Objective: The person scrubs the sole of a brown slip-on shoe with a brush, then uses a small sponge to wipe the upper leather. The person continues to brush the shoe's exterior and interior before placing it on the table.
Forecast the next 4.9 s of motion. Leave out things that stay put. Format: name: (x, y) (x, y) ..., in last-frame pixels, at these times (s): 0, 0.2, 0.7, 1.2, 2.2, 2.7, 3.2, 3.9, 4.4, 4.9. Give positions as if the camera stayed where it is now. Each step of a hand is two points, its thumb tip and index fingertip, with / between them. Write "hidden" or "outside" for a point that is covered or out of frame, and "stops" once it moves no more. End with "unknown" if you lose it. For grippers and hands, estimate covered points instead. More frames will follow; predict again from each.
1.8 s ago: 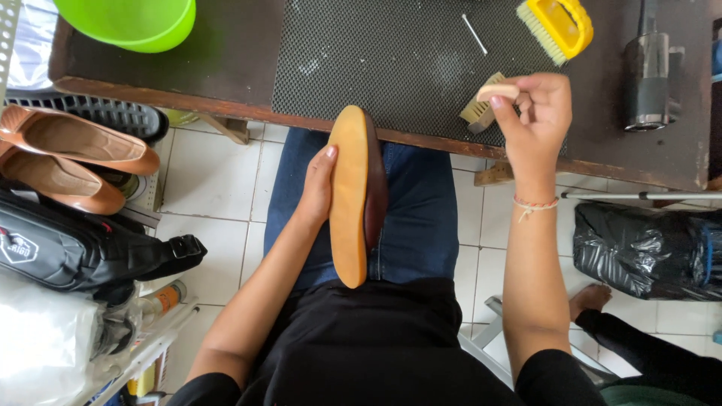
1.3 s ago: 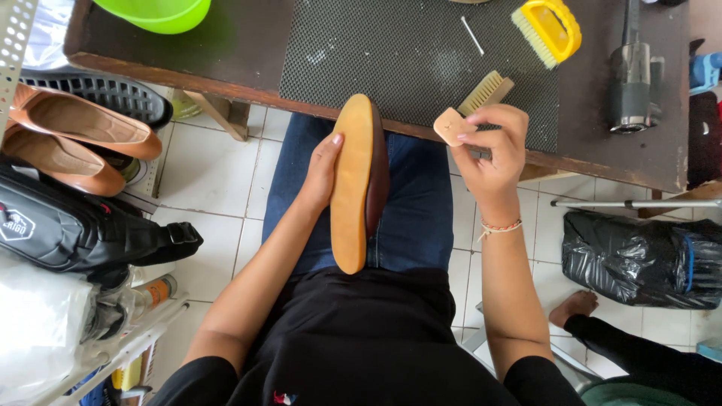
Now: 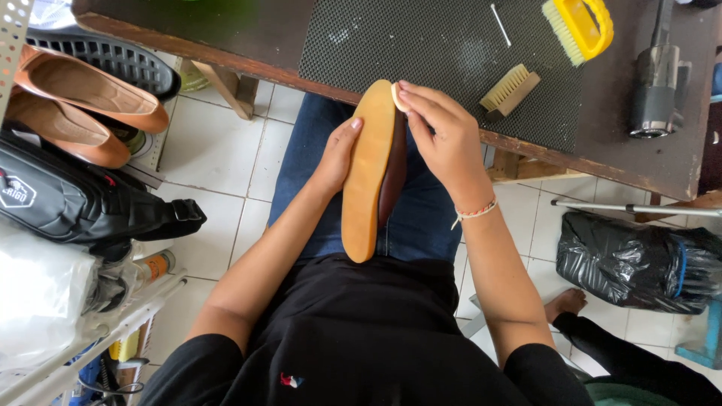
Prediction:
dark brown slip-on shoe with tan sole: (373, 170) (374, 171) (368, 174) (365, 173) (366, 172) (378, 173) (389, 178) (382, 180) (387, 183) (396, 190)
small peach sponge: (399, 97) (399, 107) (388, 135) (384, 154) (382, 200) (446, 193) (437, 99) (408, 128) (416, 166) (412, 129)
left hand: (362, 118)/(378, 116) (363, 118)/(379, 117) (356, 120)/(374, 124) (353, 115)/(373, 130) (350, 111)/(371, 132) (374, 104)/(391, 124) (384, 122)/(409, 144) (383, 124)/(411, 147) (389, 121)/(415, 141) (403, 128)/(418, 151)
right hand: (406, 106)/(394, 92) (407, 116)/(395, 102) (395, 144)/(383, 132) (389, 158)/(378, 149) (387, 208)/(378, 203) (458, 200)/(449, 187) (441, 103)/(438, 87) (414, 141)/(405, 127) (424, 178)/(416, 169) (421, 140)/(410, 129)

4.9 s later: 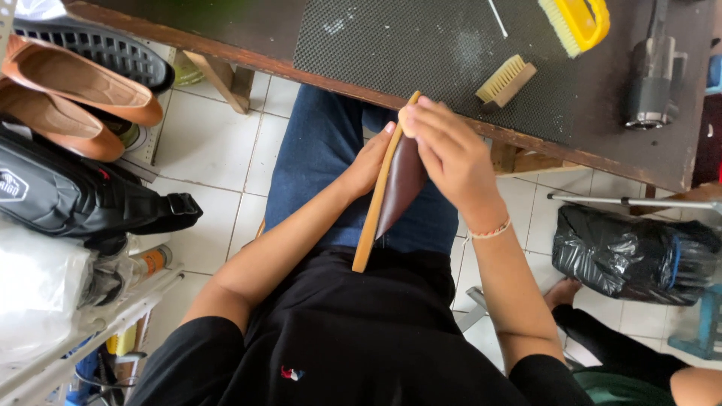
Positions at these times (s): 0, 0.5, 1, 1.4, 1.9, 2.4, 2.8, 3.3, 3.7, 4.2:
small peach sponge: (407, 120) (389, 177) (408, 208) (425, 234) (453, 122) (412, 174) (474, 146) (396, 191) (469, 133) (420, 166)
left hand: (398, 120)/(414, 144) (396, 123)/(412, 143) (395, 123)/(410, 138) (367, 121)/(424, 138) (390, 131)/(429, 157) (392, 111)/(419, 151) (421, 110)/(452, 149) (378, 115)/(439, 133) (398, 117)/(462, 161) (368, 121)/(409, 139)
right hand: (416, 131)/(405, 119) (398, 199)/(385, 190) (385, 247)/(371, 239) (439, 244)/(430, 228) (454, 132)/(461, 121) (411, 189)/(404, 179) (483, 161)/(483, 150) (397, 206)/(388, 201) (484, 147)/(476, 141) (428, 180)/(419, 176)

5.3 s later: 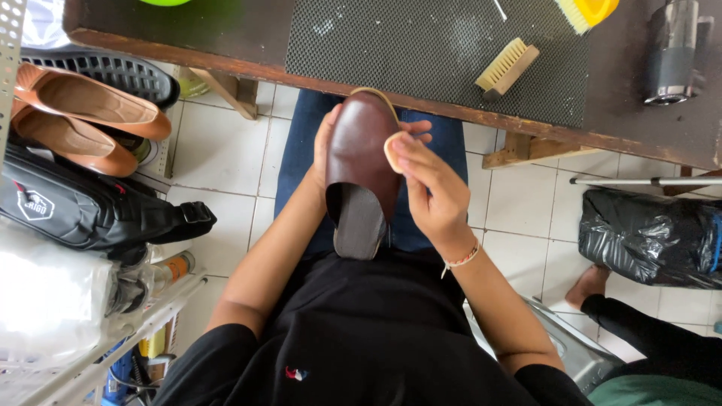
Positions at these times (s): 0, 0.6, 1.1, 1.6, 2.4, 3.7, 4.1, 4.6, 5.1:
dark brown slip-on shoe with tan sole: (362, 173) (348, 167) (347, 172) (344, 168) (361, 168) stops
small peach sponge: (395, 151) (377, 241) (378, 141) (372, 217) (377, 139) (391, 141) (391, 129) (368, 215) (395, 173)
left hand: (341, 117)/(392, 126) (319, 104)/(381, 112) (319, 107)/(384, 117) (310, 105)/(374, 114) (339, 96)/(381, 99) (335, 100)/(380, 103) (335, 100)/(380, 103) (332, 104)/(390, 117) (331, 103)/(387, 114)
right hand: (403, 164)/(394, 157) (392, 242)/(379, 234) (388, 155)/(384, 145) (385, 231)/(376, 221) (381, 149)/(374, 144) (402, 135)/(400, 125) (401, 128)/(401, 118) (378, 215)/(368, 208) (403, 173)/(406, 163)

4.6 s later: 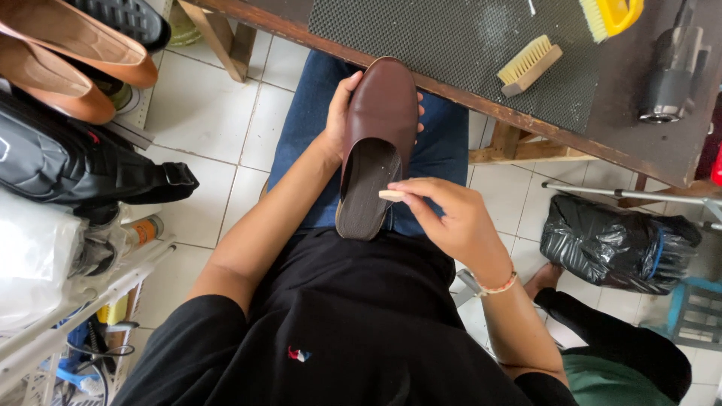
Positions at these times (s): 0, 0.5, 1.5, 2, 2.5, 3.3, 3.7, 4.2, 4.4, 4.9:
dark brown slip-on shoe with tan sole: (378, 147) (377, 146) (371, 142) (368, 122) (376, 93) (397, 134) (406, 149) (454, 198) (453, 196) (451, 182)
small peach sponge: (393, 195) (419, 155) outside hidden hidden hidden hidden hidden hidden hidden
wooden shoe brush: (529, 65) (529, 65) (529, 65) (529, 65) (529, 65) (450, 130) (461, 135) (518, 160) (520, 163) (501, 161)
left hand: (362, 73)/(418, 97) (360, 72)/(415, 93) (351, 66)/(414, 84) (346, 56)/(411, 77) (357, 38)/(421, 71) (384, 80)/(418, 100) (394, 94)/(429, 115) (467, 160)/(496, 166) (463, 155)/(494, 159) (468, 136)/(502, 144)
right hand: (403, 197)/(394, 189) (428, 157)/(432, 147) outside unknown

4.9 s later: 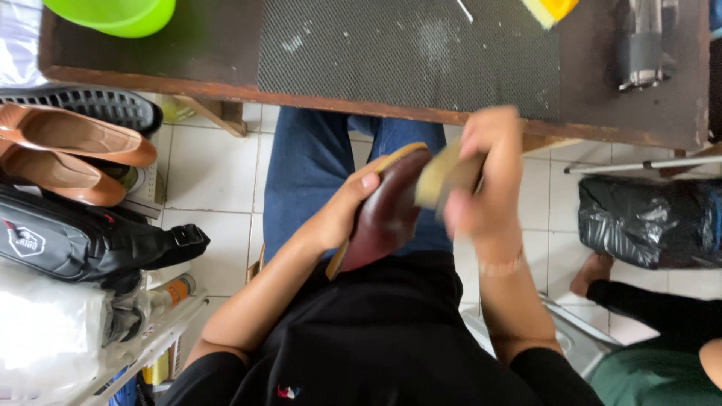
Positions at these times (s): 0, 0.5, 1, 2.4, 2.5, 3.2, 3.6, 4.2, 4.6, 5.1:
dark brown slip-on shoe with tan sole: (381, 212) (374, 201) (369, 199) (371, 202) (372, 202) (373, 204) (374, 200) (371, 205) (372, 216) (390, 214)
wooden shoe brush: (449, 176) (394, 231) (406, 194) (384, 229) (429, 161) (415, 192) (433, 162) (405, 192) (407, 187) (440, 160)
left hand: (380, 168)/(426, 166) (373, 162)/(416, 146) (361, 154)/(392, 170) (367, 167)/(402, 137) (365, 168)/(399, 137) (375, 167)/(410, 135) (377, 161)/(409, 143) (372, 153)/(404, 160) (384, 160)/(417, 154) (391, 163)/(422, 160)
right hand: (452, 215)/(463, 162) (379, 260)/(419, 203) (392, 211)/(421, 170) (370, 244)/(403, 191) (403, 196)/(438, 151) (397, 231)/(428, 169) (405, 223)/(452, 151) (385, 240)/(397, 170) (381, 218)/(401, 145) (396, 191)/(418, 125)

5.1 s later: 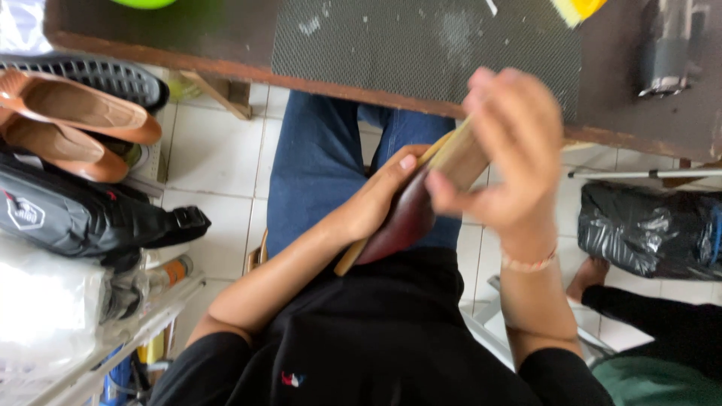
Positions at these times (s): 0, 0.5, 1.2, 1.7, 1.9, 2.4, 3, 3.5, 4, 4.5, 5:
dark brown slip-on shoe with tan sole: (404, 210) (384, 192) (387, 194) (382, 180) (384, 189) (372, 184) (359, 183) (364, 186) (356, 178) (356, 165) (387, 193)
wooden shoe brush: (460, 158) (381, 233) (426, 188) (392, 220) (426, 183) (397, 203) (387, 223) (401, 165) (374, 227) (441, 203) (454, 180)
left hand: (409, 158)/(440, 156) (392, 146)/(429, 139) (407, 128)/(432, 157) (386, 128)/(409, 165) (385, 131)/(406, 167) (364, 135)/(399, 156) (332, 180)/(363, 119) (331, 179)/(362, 119) (331, 172)/(359, 120) (318, 111)/(384, 104) (389, 135)/(407, 150)
right hand: (419, 187)/(446, 120) (362, 256)/(364, 205) (389, 236)/(403, 176) (374, 273)/(383, 215) (397, 229)/(413, 174) (382, 237)/(408, 182) (368, 263)/(397, 198) (392, 202)/(407, 144) (352, 264)/(383, 192) (418, 263)/(449, 186) (424, 230)/(457, 171)

